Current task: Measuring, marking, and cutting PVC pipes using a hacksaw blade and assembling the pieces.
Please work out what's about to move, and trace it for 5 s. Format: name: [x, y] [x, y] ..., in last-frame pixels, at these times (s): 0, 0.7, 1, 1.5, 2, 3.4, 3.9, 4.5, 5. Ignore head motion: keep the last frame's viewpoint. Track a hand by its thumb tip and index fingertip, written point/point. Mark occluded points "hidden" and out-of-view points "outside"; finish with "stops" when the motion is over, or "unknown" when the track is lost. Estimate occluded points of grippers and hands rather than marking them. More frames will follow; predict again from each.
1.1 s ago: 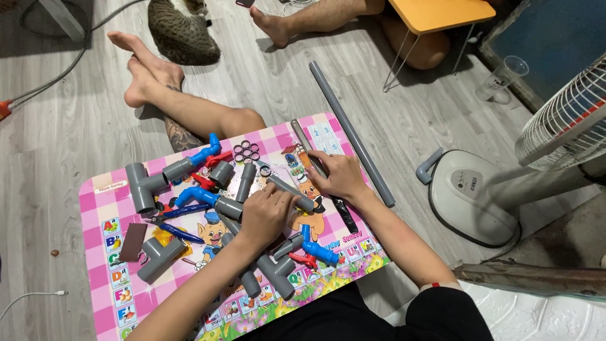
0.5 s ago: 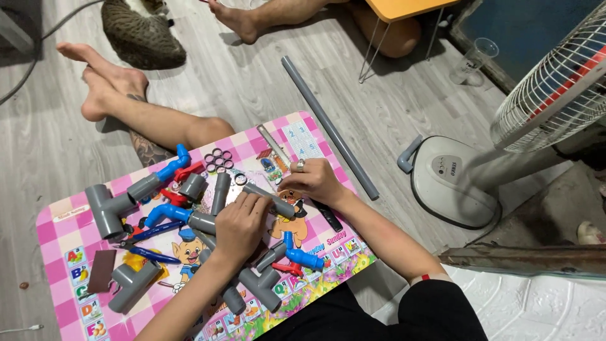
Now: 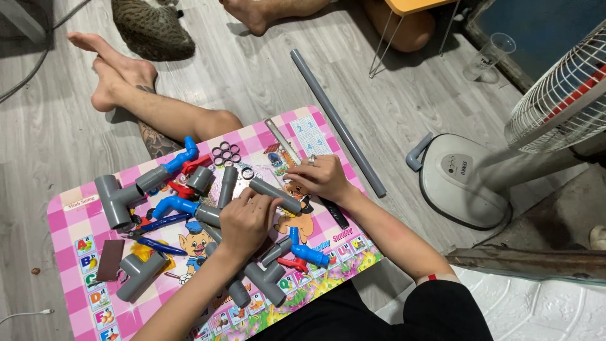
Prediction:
small hacksaw with black handle: [306, 173] [306, 173] [297, 178] [299, 167] [294, 192] [294, 199] [295, 200] [285, 192] [285, 190]
left hand: [280, 195]/[270, 200] [275, 194]/[268, 202] [261, 204]/[267, 188] [265, 203]/[263, 187] [268, 196]/[259, 182] [269, 199]/[259, 183] [273, 201]/[263, 186] stops
right hand: [289, 175]/[293, 175] [290, 173]/[291, 172] [289, 178]/[297, 170] [309, 180]/[302, 169] [311, 205]/[297, 192] [311, 212]/[294, 198] [310, 211]/[294, 195] [298, 201]/[282, 185] [299, 203]/[284, 186]

